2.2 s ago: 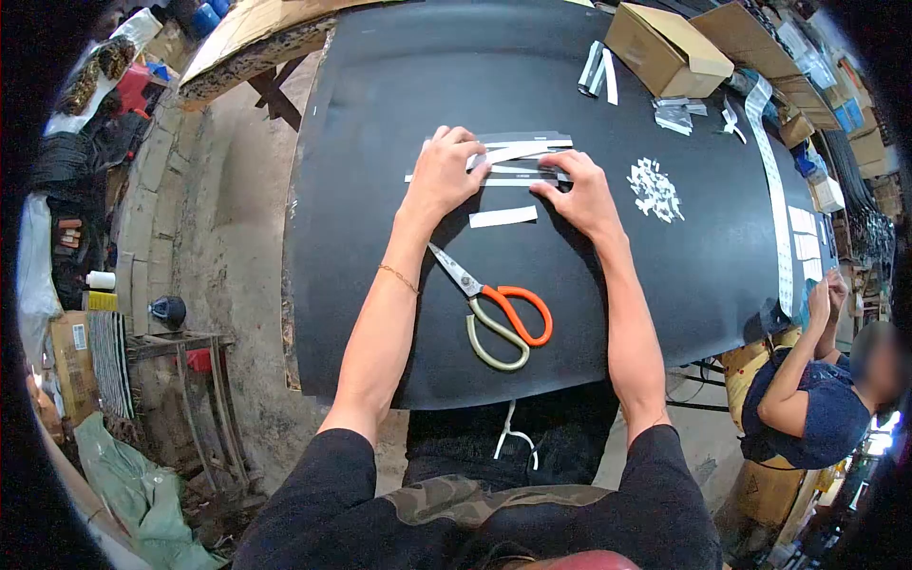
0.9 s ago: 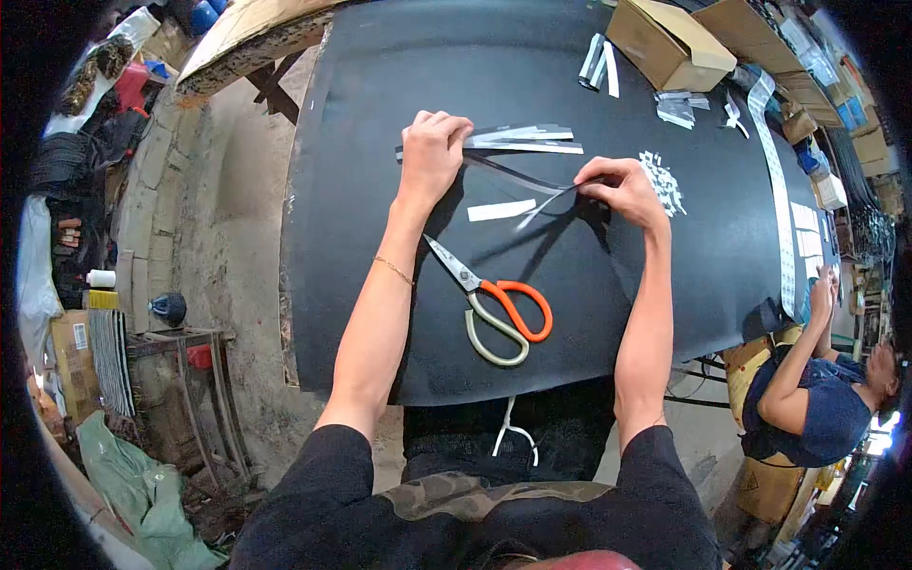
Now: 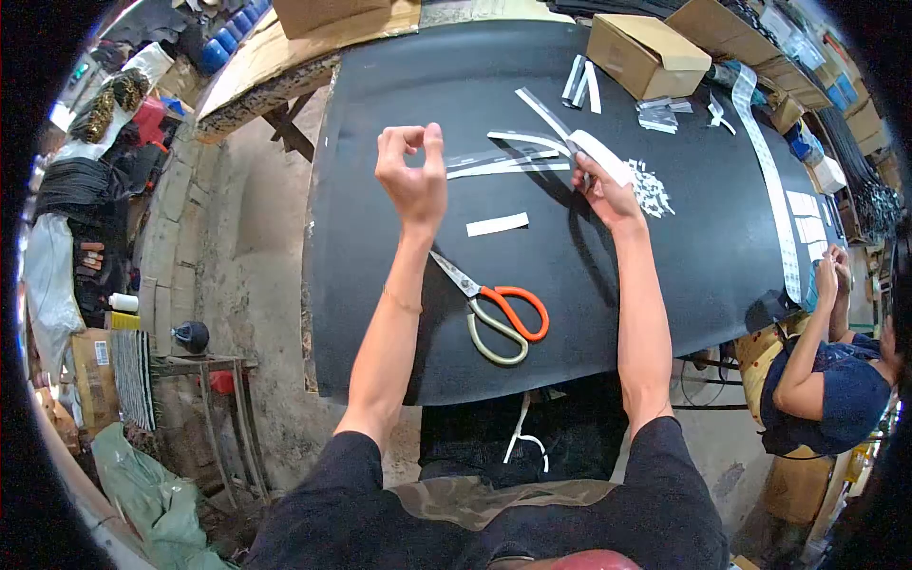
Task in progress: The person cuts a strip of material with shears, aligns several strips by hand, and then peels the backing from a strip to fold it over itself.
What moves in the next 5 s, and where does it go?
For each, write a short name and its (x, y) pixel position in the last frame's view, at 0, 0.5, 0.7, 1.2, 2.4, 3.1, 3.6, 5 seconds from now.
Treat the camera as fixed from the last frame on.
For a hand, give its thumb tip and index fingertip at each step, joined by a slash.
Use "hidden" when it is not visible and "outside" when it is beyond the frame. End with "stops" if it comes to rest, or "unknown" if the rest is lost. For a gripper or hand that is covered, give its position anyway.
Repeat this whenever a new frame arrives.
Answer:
bunch of long black-and-grey label strips: (577, 144) (622, 203) (670, 280) (630, 427) (592, 430) (613, 414) (609, 430) (586, 396)
right hand: (581, 159)/(576, 149) (629, 195)/(629, 180) (680, 277)/(678, 261) (636, 433)/(641, 418) (615, 412)/(621, 396) (631, 390)/(642, 354) (643, 386)/(641, 378) outside

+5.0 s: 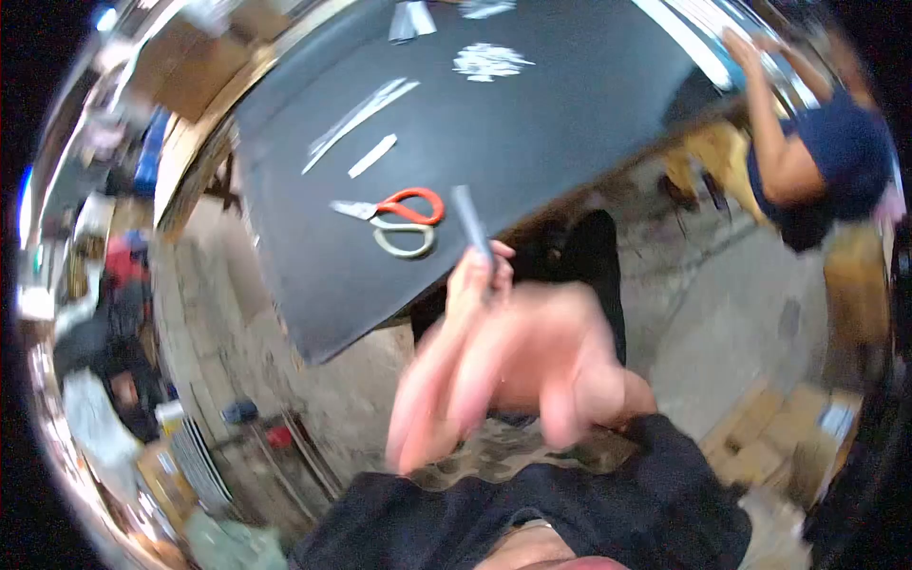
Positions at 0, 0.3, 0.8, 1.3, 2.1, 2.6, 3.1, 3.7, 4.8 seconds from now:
bunch of long black-and-grey label strips: (476, 239) (482, 254) (485, 271) (504, 257) (489, 269) (390, 263) (475, 354) (486, 344) (504, 320)
left hand: (479, 254)/(507, 252) (473, 252)/(505, 240) (477, 274)/(508, 263) (503, 277)/(528, 260) (478, 268)/(512, 257) (356, 309)/(397, 227) (336, 255)/(422, 273) (481, 297)/(488, 296) (493, 275)/(514, 245)
right hand: (564, 378)/(461, 366) outside (504, 231)/(495, 178) (511, 211)/(491, 191) (507, 190)/(492, 171) (494, 273)/(485, 264) (519, 298)/(507, 292) (507, 271)/(486, 239) (523, 251)/(525, 229)

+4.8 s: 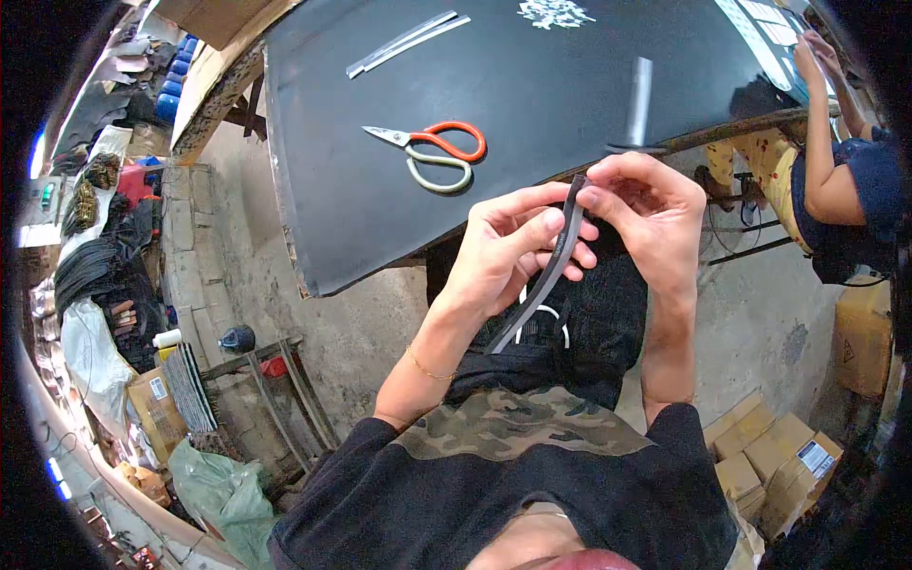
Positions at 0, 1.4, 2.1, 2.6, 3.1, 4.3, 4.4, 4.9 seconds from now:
bunch of long black-and-grey label strips: (553, 268) (454, 275) (403, 68) (419, 51) hidden hidden hidden hidden
short white-backed label strip: (640, 100) (640, 100) (640, 100) (640, 100) (640, 100) (640, 100) (640, 100) (674, 182)
long black-and-grey label strip: hidden (420, 33) (432, 51) stops
left hand: (552, 214)/(574, 189) (433, 233)/(434, 213) (418, 61)/(418, 56) (428, 48)/(418, 43) (416, 53)/(407, 46) (469, 88)/(457, 78) (461, 95)/(448, 86) (439, 117)/(424, 108)
right hand: (586, 195)/(593, 172) (417, 47)/(426, 48) (569, 149)/(560, 158) (644, 289)/(642, 293) (628, 256)/(630, 258) (659, 206)/(663, 205) (667, 197)/(673, 192) (670, 195)/(677, 191)

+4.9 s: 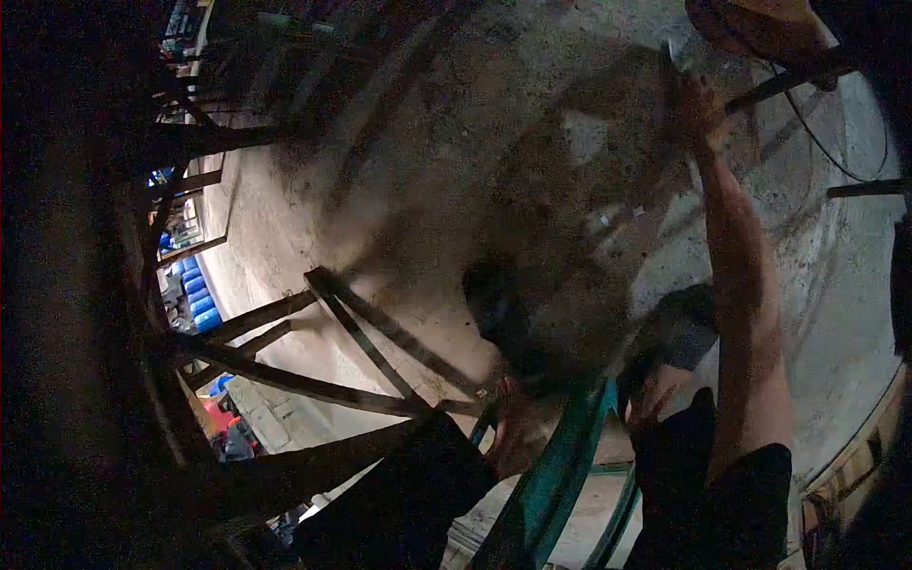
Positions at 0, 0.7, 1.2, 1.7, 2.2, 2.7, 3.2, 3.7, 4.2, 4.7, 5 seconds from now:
bunch of long black-and-grey label strips: hidden hidden (134, 478) (152, 464) (150, 465) (148, 465) (139, 471) (138, 461) stops
short white-backed label strip: (673, 60) outside hidden (146, 486) stops
left hand: (202, 447)/(196, 436) (134, 462)/(132, 443) (120, 476)/(121, 457) (130, 449)/(122, 433) (134, 450)/(127, 433) (138, 445)/(129, 434) (125, 450)/(115, 442) (120, 433)/(111, 428) (116, 432)/(111, 436) (114, 436)/(111, 431) (113, 436)/(110, 425)
right hand: (686, 92)/(689, 73) outside unknown

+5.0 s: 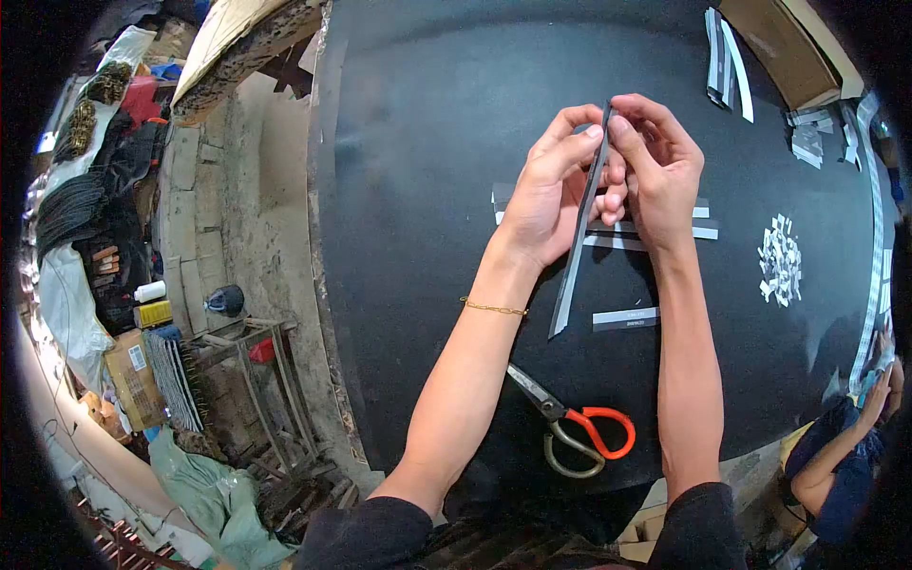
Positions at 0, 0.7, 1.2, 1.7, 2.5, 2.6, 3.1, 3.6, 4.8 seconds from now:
bunch of long black-and-grey label strips: (583, 221) (576, 217) (580, 217) (581, 217) (589, 210) (594, 204) (621, 204) (624, 230) (619, 218)
short white-backed label strip: (626, 319) (626, 319) (626, 319) (626, 319) (626, 319) (626, 319) (626, 319) (626, 319) (642, 143)
left hand: (588, 126)/(607, 119) (592, 127)/(615, 120) (595, 132)/(613, 126) (595, 132)/(614, 138) (606, 136)/(620, 148) (612, 140)/(626, 154) (634, 167)/(631, 169) (628, 160)/(630, 166) (621, 149)/(623, 152)
right hand: (613, 125)/(612, 106) (622, 121)/(612, 113) (622, 119)/(617, 105) (627, 121)/(623, 112) (652, 103)/(660, 92) (665, 103)/(672, 92) (679, 100)/(688, 91) (651, 105)/(657, 92) (650, 154)/(647, 153)

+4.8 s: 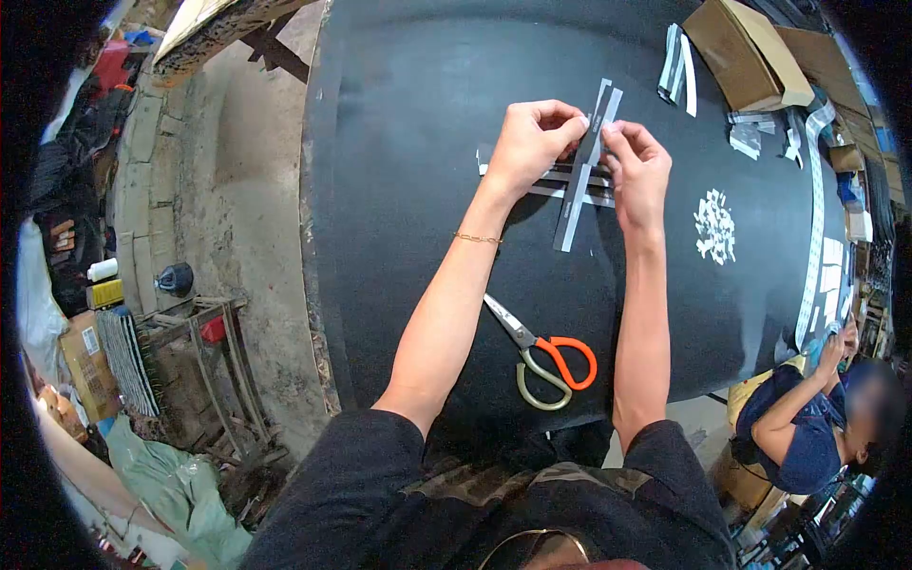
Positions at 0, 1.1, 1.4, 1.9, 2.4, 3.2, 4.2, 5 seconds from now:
bunch of long black-and-grey label strips: (581, 174) (580, 179) (579, 180) (579, 179) (575, 181) (572, 191) (676, 116) (657, 105)
short white-backed label strip: (601, 121) (599, 127) (600, 127) (599, 126) (595, 128) (621, 157) (759, 162) (751, 160)
left hand: (587, 121)/(587, 125) (591, 129)/(590, 131) (592, 131)/(591, 132) (591, 129)/(590, 129) (587, 128)/(586, 134) (603, 175)/(596, 170) (735, 150)/(719, 173) (719, 118)/(708, 174)
right hand: (608, 128)/(605, 127) (606, 132)/(605, 137) (605, 131)/(605, 136) (604, 133)/(604, 137) (604, 132)/(604, 140) (637, 165)/(636, 121) (783, 182)/(798, 153) (773, 182)/(788, 153)

